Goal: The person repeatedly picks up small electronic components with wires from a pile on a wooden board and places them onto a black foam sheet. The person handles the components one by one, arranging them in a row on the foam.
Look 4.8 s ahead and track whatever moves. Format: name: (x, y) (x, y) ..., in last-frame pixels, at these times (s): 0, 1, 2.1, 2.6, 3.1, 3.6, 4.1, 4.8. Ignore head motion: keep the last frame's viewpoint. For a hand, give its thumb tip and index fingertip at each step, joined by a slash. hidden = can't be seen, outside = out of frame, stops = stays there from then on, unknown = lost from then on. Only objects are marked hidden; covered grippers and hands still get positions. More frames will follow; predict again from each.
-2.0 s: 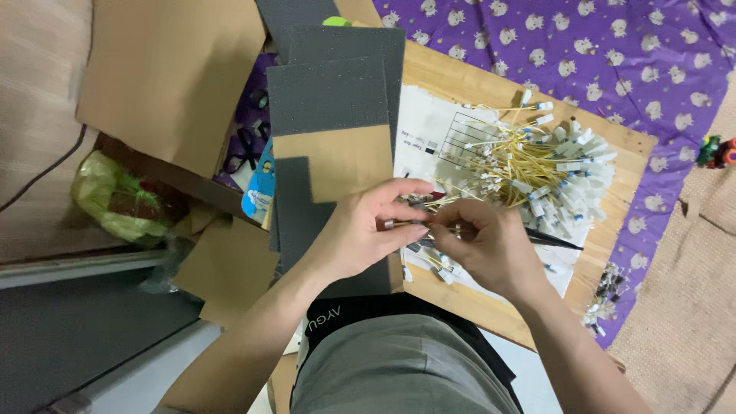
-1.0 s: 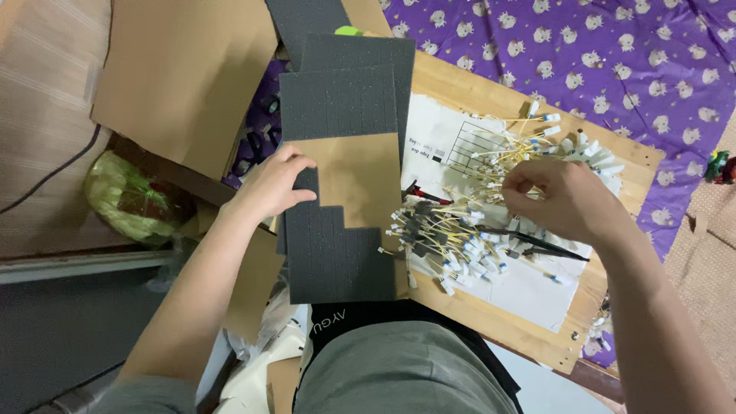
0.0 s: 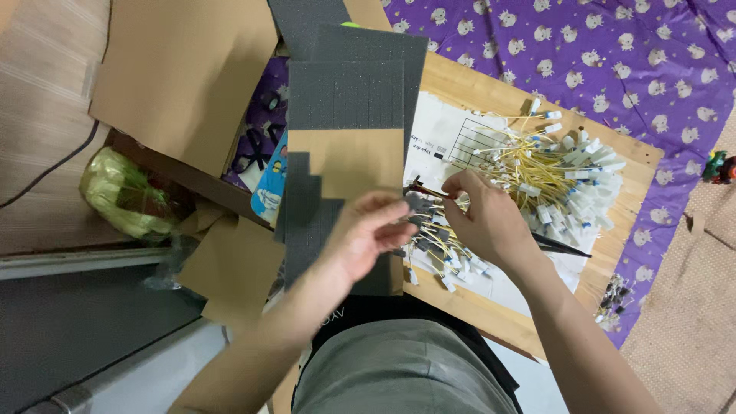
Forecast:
yellow wire with white connectors: (446, 197) (451, 193) (448, 213) (436, 213) hidden hidden hidden hidden
yellow wire with white connectors: hidden hidden hidden hidden hidden (459, 176) (444, 193) (447, 198)
small dark foam piece: (414, 202) (431, 198) (432, 212) (417, 214) hidden hidden hidden hidden
small dark foam piece: hidden hidden hidden hidden hidden (296, 167) (411, 195) (433, 202)
left hand: (402, 209)/(402, 202) (394, 190)/(420, 218) (430, 228)/(424, 164) (433, 223)/(434, 205) (310, 181)/(309, 147) (309, 178)/(289, 160) (397, 202)/(398, 192) (428, 196)/(429, 201)
right hand: (450, 203)/(451, 190) (455, 199)/(459, 193) (451, 217)/(450, 217) (522, 174)/(526, 176) (483, 171)/(486, 174) (464, 190)/(462, 186) (446, 203)/(440, 189) (452, 203)/(454, 194)

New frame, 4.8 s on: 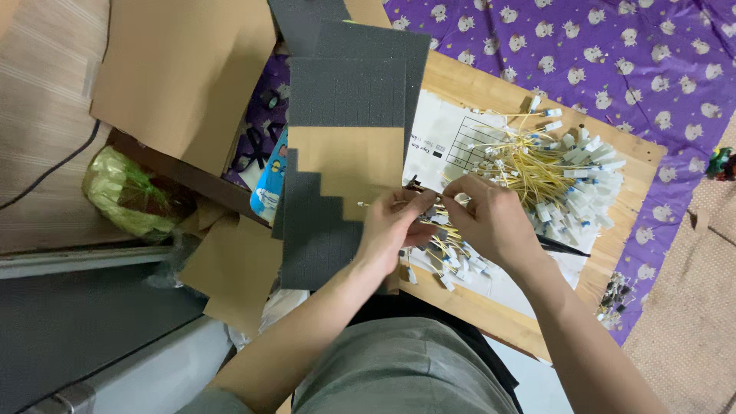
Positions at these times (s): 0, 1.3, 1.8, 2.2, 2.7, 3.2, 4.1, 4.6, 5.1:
yellow wire with white connectors: (443, 198) (445, 209) (435, 217) hidden hidden hidden hidden hidden hidden
yellow wire with white connectors: hidden hidden hidden (450, 171) (437, 186) (438, 192) (440, 194) (434, 202) (436, 200)
small dark foam piece: hidden hidden hidden hidden (279, 166) (412, 199) (425, 203) (421, 190) (423, 203)
left hand: (424, 195)/(425, 201) (428, 226)/(429, 170) (428, 225)/(436, 216) (296, 178)/(295, 143) (294, 181)/(269, 159) (402, 203)/(400, 199) (391, 186)/(422, 223) (370, 152)/(412, 184) (417, 208)/(411, 183)
right hand: (448, 202)/(450, 193) (450, 215)/(450, 215) (475, 179)/(468, 174) (448, 179)/(446, 170) (433, 189)/(432, 182) (441, 201)/(432, 184) (443, 197)/(445, 191) (440, 210)/(442, 200) (443, 210)/(447, 201)

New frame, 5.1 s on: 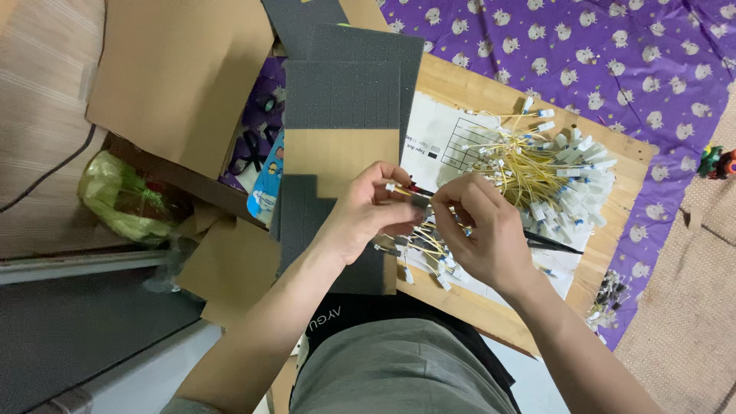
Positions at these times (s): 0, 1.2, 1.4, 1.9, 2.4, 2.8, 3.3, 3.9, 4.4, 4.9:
yellow wire with white connectors: hidden hidden hidden hidden (522, 116) (506, 134) (436, 181) (435, 192) (437, 194) (434, 203)
small dark foam piece: hidden hidden hidden hidden hidden hidden (305, 189) (420, 203) stops
left hand: (413, 208)/(408, 183) (412, 200)/(415, 176) (407, 191)/(406, 171) (417, 207)/(416, 169) (432, 219)/(435, 210) (319, 180)/(322, 160) (316, 203)/(302, 188) (414, 206)/(412, 205) (415, 199)/(417, 201) (401, 186)/(427, 193)
right hand: (439, 209)/(443, 200) (432, 224)/(433, 216) (435, 223)/(438, 217) (438, 219)/(440, 218) (543, 136)/(518, 112) (514, 142)/(508, 130) (436, 185)/(429, 177) (439, 204)/(432, 180) (439, 200)/(438, 186) (438, 212)/(440, 204)

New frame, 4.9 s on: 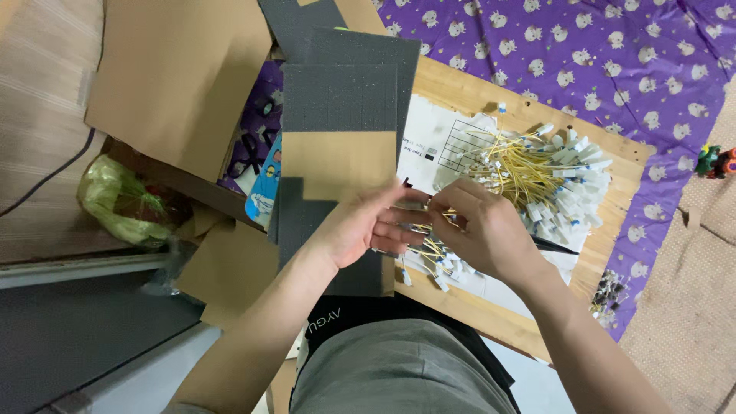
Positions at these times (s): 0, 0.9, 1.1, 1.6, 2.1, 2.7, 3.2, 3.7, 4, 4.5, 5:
yellow wire with white connectors: hidden hidden hidden (496, 132) (432, 178) (435, 198) (434, 197) (431, 206) (432, 203) (431, 208) hidden
small dark foam piece: hidden hidden hidden hidden (293, 192) (405, 201) (419, 206) (418, 210) (418, 198) (417, 208) hidden
left hand: (397, 190)/(424, 196) (410, 226)/(409, 169) (415, 229)/(418, 195) (354, 188)/(356, 176) (302, 207)/(288, 192) (393, 210)/(393, 205) (412, 202)/(411, 204) (392, 183)/(424, 197) (404, 199)/(412, 180) (417, 218)/(418, 186) (358, 183)/(360, 172)
right hand: (434, 215)/(436, 207) (438, 214)/(439, 213) (431, 219)/(429, 228) (503, 136)/(498, 131) (442, 185)/(434, 174) (435, 207)/(426, 181) (438, 208)/(433, 189) (438, 211)/(438, 200) (440, 214)/(440, 203) (436, 213)/(436, 218) (500, 147)/(495, 139)

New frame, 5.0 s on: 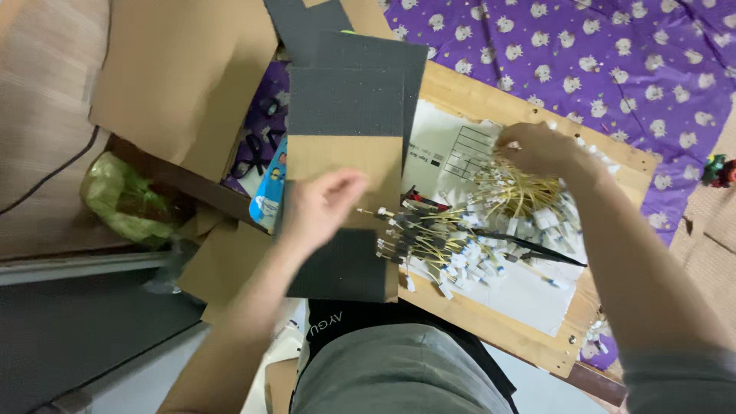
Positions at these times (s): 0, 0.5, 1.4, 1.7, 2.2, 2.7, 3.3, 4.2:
yellow wire with white connectors: hidden (513, 133) (440, 205) (439, 206) (441, 208) (441, 209) (444, 208) (451, 213)
small dark foam piece: hidden (288, 191) (385, 202) (415, 212) (425, 209) (425, 211) (427, 207) (434, 211)
left hand: (362, 189)/(363, 177) (291, 206)/(294, 177) (373, 209)/(372, 189) (407, 216)/(406, 216) (418, 208)/(414, 214) (417, 206)/(413, 211) (397, 185)/(427, 210) (432, 220)/(437, 206)
right hand: (503, 153)/(498, 145) (509, 143)/(511, 132) (444, 207)/(448, 198) (441, 214)/(447, 206) (442, 212)/(448, 207) (442, 211)/(447, 206) (447, 205)/(448, 207) (454, 209)/(454, 217)

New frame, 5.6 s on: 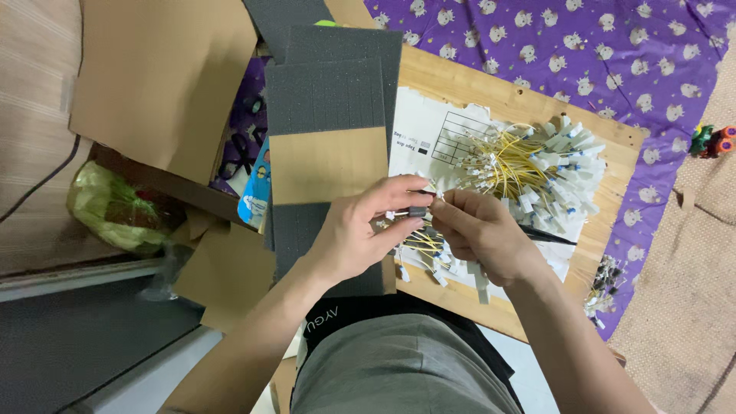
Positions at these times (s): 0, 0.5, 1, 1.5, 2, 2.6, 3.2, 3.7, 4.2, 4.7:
yellow wire with white connectors: (434, 210) (416, 206) hidden hidden hidden hidden hidden hidden hidden hidden
yellow wire with white connectors: (446, 202) (500, 153) (423, 188) (426, 192) (426, 193) (426, 192) (431, 193) (434, 197) (429, 207) (425, 197)
small dark foam piece: (417, 212) (400, 207) hidden hidden hidden hidden hidden hidden hidden hidden
small dark foam piece: hidden hidden (325, 216) (379, 193) (413, 198) (414, 196) (415, 184) (417, 192) (414, 208) (408, 199)
left hand: (417, 224)/(422, 183) (408, 221)/(415, 204) (326, 228)/(323, 208) (366, 202)/(360, 194) (405, 203)/(402, 206) (408, 199)/(403, 204) (383, 178)/(416, 194) (407, 199)/(406, 167) (415, 219)/(417, 176) (421, 208)/(421, 188)
right hand: (436, 205)/(435, 220) (501, 159)/(495, 147) (423, 194)/(429, 192) (427, 201)/(425, 189) (430, 198)/(426, 188) (430, 197)/(428, 186) (435, 196)/(438, 193) (437, 202)/(441, 199) (434, 208)/(433, 210) (437, 196)/(430, 158)

